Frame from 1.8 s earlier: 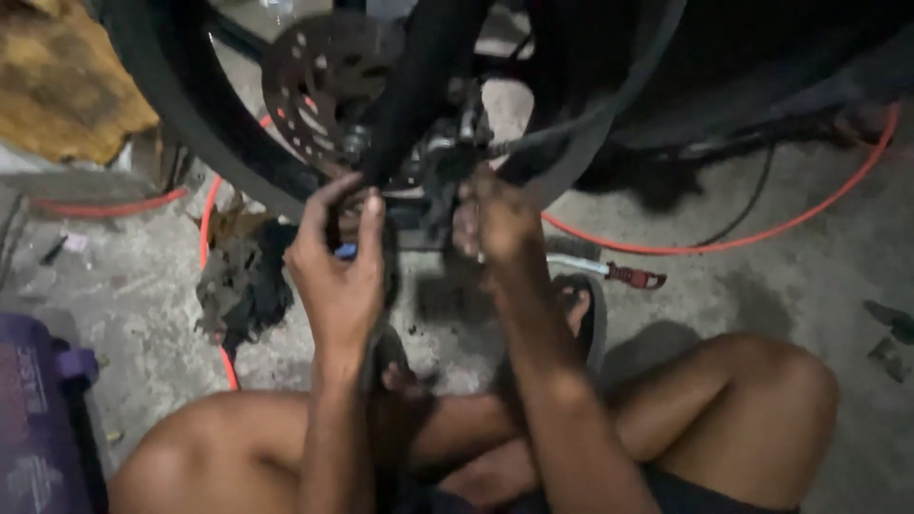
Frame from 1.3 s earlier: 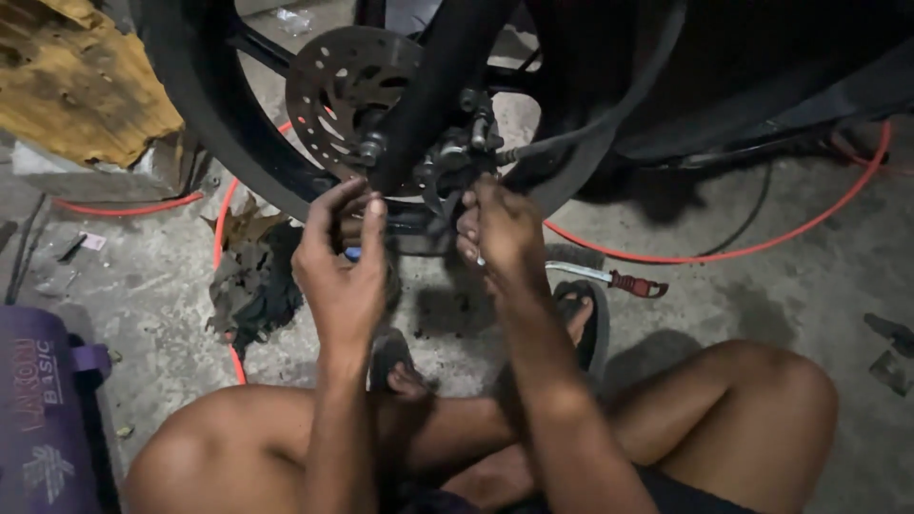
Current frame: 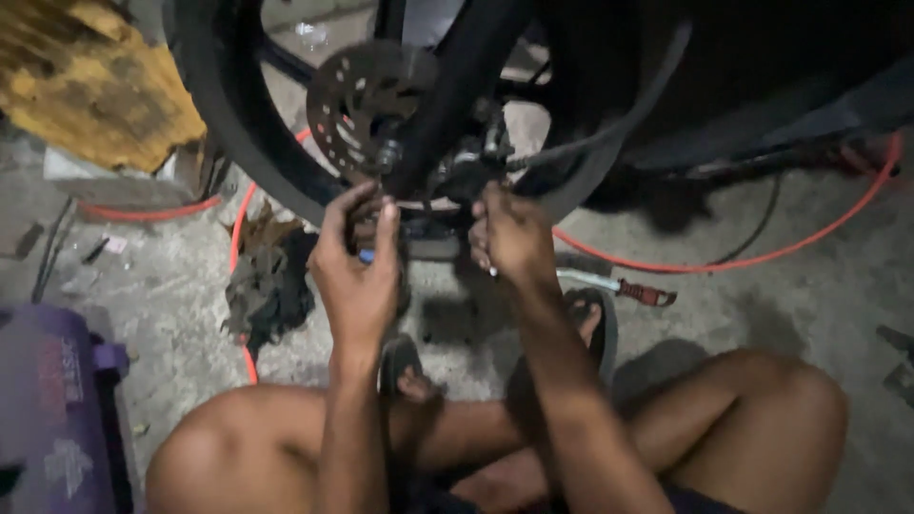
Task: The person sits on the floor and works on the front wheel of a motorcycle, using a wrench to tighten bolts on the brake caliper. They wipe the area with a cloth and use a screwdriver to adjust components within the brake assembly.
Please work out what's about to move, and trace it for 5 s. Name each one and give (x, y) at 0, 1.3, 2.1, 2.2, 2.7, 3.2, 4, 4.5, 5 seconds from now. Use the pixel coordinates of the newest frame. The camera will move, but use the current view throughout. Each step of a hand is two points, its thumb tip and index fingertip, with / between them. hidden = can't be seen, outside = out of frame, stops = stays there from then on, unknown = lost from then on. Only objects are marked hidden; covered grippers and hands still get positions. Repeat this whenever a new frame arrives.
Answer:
small dark cloth: (467, 183) (463, 188) (463, 190) (465, 194) (479, 184) (549, 210) (547, 192) (540, 194) (546, 183)
left hand: (390, 211)/(373, 189) (422, 235)/(408, 212) (431, 234)/(416, 210) (429, 233)/(415, 209) (434, 228)/(423, 204) (453, 233)/(446, 213) (435, 230)/(424, 210) (428, 227)/(416, 207) (437, 227)/(426, 206)
right hand: (491, 190)/(474, 217) (499, 187)/(481, 207) (494, 187)/(479, 206) (492, 187)/(475, 207) (498, 196)/(477, 225) (573, 207)/(562, 226) (569, 177)/(567, 186) (565, 173)/(557, 179) (574, 168)/(573, 174)

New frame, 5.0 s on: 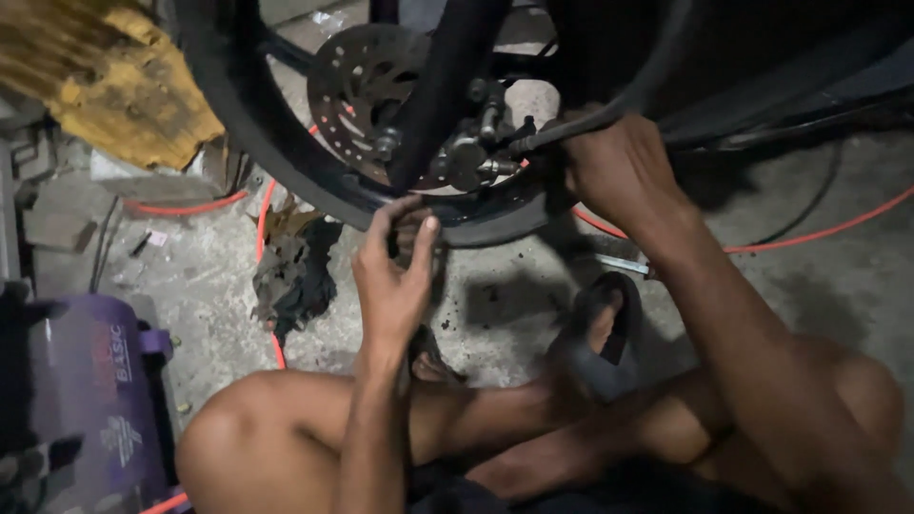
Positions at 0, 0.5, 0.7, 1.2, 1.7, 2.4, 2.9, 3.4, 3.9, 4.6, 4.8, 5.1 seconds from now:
small dark cloth: (550, 168) (480, 191) (492, 189) (476, 162) (474, 170) (472, 170) (465, 173) (452, 173) (452, 188) (520, 225) (547, 177) (539, 183)
thin metal screwdriver: hidden hidden hidden (465, 247) (480, 239) (476, 259) (481, 249) (499, 204) (499, 243) hidden hidden hidden
left hand: (428, 221)/(418, 200) (424, 223)/(414, 201) (416, 220)/(406, 198) (392, 223)/(377, 197) (388, 221)/(373, 198) (402, 218)/(387, 196) (401, 226)/(387, 203) (406, 230)/(392, 207) (414, 229)/(406, 209) (492, 229)/(492, 219) (484, 224)/(481, 202) (478, 233)/(443, 188)
right hand: (579, 151)/(579, 157) (522, 183)/(518, 220) (522, 187)/(516, 218) (494, 173)/(465, 195) (503, 167)/(473, 192) (499, 172)/(473, 206) (499, 168)/(474, 191) (494, 155)/(483, 158) (491, 183)/(480, 205) (554, 246)/(556, 219) (566, 170)/(577, 167) (539, 148)/(550, 162)

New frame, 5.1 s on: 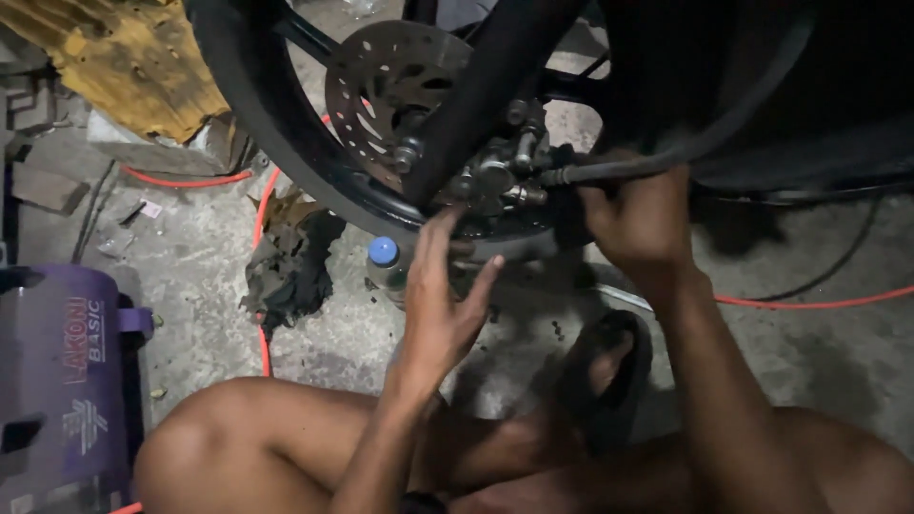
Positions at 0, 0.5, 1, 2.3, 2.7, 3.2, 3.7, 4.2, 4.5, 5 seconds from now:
small dark cloth: (574, 211) (543, 222) (533, 221) (528, 235) (541, 234) (547, 281) (541, 283) (548, 298) (537, 306) (532, 305)
left hand: (501, 261)/(469, 207) (501, 264)/(478, 213) (496, 246)/(476, 210) (497, 273)/(468, 220) (490, 257)/(486, 229) (534, 280)/(527, 273) (529, 279)/(521, 265) (527, 283)/(525, 271) (530, 298)/(526, 283) (527, 288)/(527, 274)
right hand: (579, 173)/(589, 191) (556, 188)/(558, 213) (558, 193)/(563, 217) (552, 199)/(548, 219) (591, 237)/(588, 243) (581, 287)/(570, 263) (574, 287)/(571, 282) (567, 298)/(554, 267) (562, 315)/(539, 279) (553, 300)/(540, 291)

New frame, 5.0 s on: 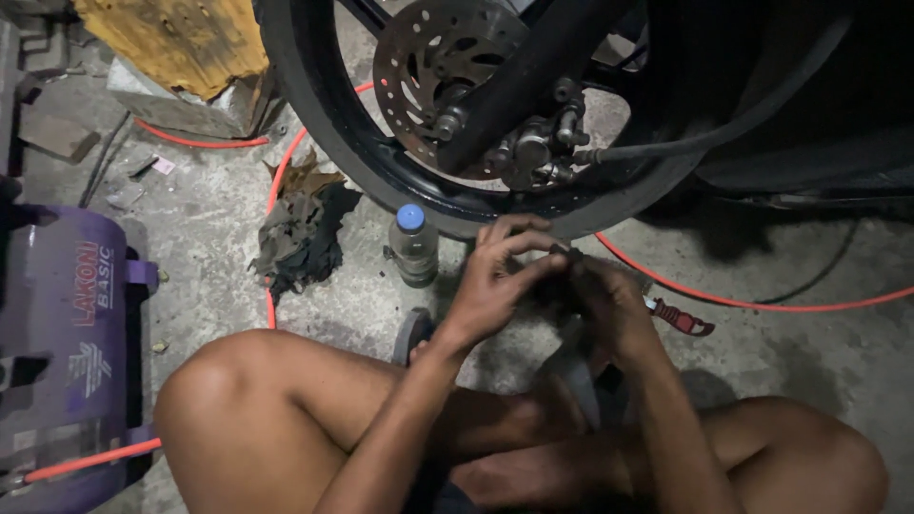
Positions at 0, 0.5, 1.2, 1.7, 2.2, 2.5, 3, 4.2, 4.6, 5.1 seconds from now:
small dark cloth: (557, 286) (532, 224) (524, 206) (516, 203) (521, 197) (539, 202) (539, 202) (533, 214) (538, 204) (541, 200)
thin metal screwdriver: hidden hidden (551, 256) hidden hidden hidden hidden (551, 259) (560, 249) (565, 234)
left hand: (561, 265)/(561, 253) (531, 205)/(523, 193) (489, 194)/(505, 189) (482, 231)/(496, 192) (486, 175)/(498, 180) (488, 173)/(499, 175) (496, 169)/(507, 172) (498, 192)/(512, 185) (502, 195)/(514, 187) (499, 204)/(508, 194)
right hand: (572, 286)/(560, 277) (545, 210)/(539, 228) (553, 196)/(540, 208) (550, 191)/(544, 210) (553, 184)/(548, 197) (565, 183)/(568, 208) (572, 174)/(570, 191) (561, 194)/(551, 226) (570, 181)/(557, 211) (570, 190)/(562, 214)

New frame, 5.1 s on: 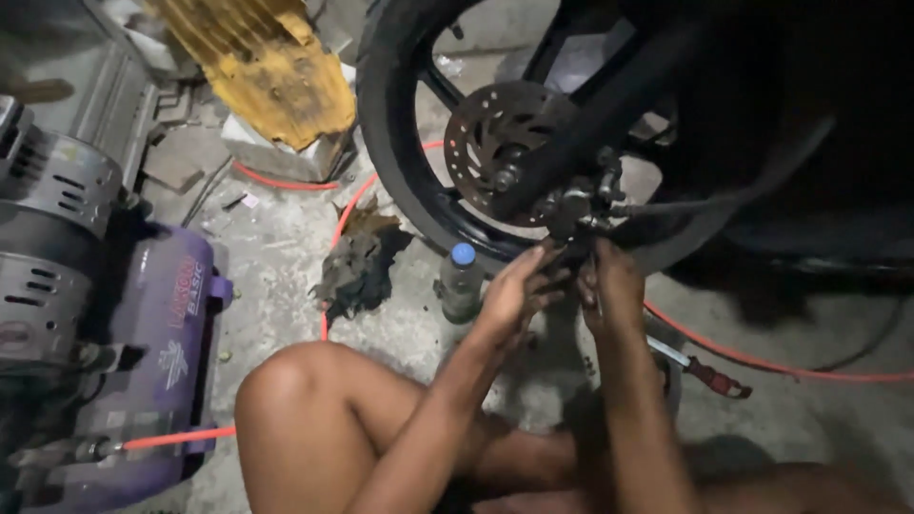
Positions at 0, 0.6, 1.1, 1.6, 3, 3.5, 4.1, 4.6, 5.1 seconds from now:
small dark cloth: (574, 253) (574, 270) (579, 298) (576, 286) (613, 295) (597, 302) (579, 290) (549, 297) (582, 286)
thin metal screwdriver: (596, 286) hidden hidden (601, 316) (689, 284) (702, 280) (725, 268) (727, 262) (719, 270)
left hand: (535, 254)/(544, 245) (531, 256)/(542, 246) (576, 285)/(572, 273) (573, 277)/(570, 263) (590, 305)/(590, 298) (584, 308)/(587, 301) (569, 301)/(565, 295) (550, 276)/(552, 279) (567, 278)/(557, 239)
right hand: (602, 245)/(593, 267) (587, 265)/(588, 275) (583, 301)/(578, 329) (594, 334)/(601, 306) (669, 312)/(667, 303) (678, 303)/(672, 283) (695, 279)/(701, 267) (696, 286)/(697, 260) (686, 289)/(684, 271)

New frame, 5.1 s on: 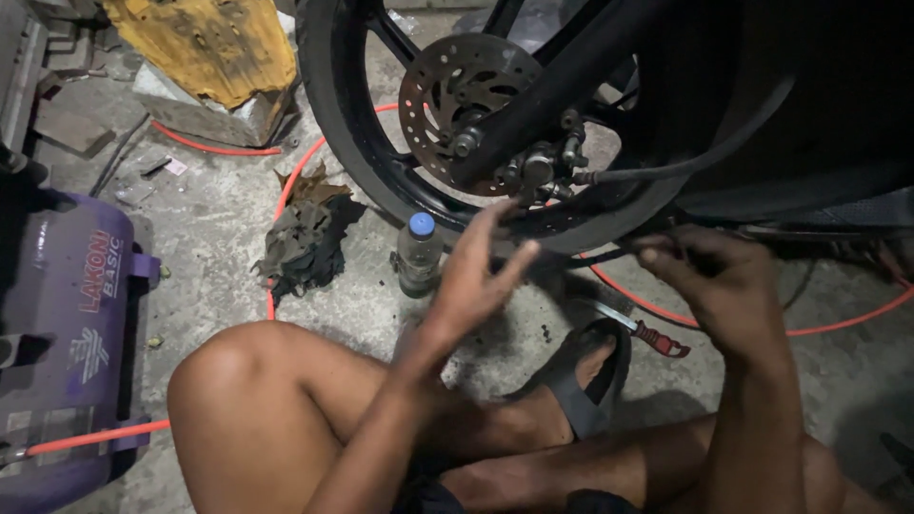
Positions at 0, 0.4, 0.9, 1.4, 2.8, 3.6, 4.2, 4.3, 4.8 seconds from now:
small dark cloth: (550, 261) (589, 283) (607, 295) (612, 302) (588, 286) (589, 293) (579, 271) (584, 272) (606, 289)
thin metal screwdriver: (680, 243) (691, 239) (720, 230) (738, 234) (660, 256) (634, 272) (569, 269) (568, 268) (580, 290)
left hand: (537, 253)/(525, 214) (585, 296)/(582, 291) (583, 313)/(581, 332) (583, 329)/(590, 331) (605, 294)/(600, 277) (584, 279)/(588, 284) (568, 261)/(569, 271) (575, 263)/(576, 270) (594, 278)/(603, 278)
right hand: (649, 262)/(647, 244) (668, 247)/(664, 237) (715, 219)/(697, 237) (729, 214)/(711, 231) (633, 284)/(631, 251) (614, 293)/(615, 261) (654, 274)/(636, 272) (642, 290)/(627, 244) (633, 298)/(618, 277)

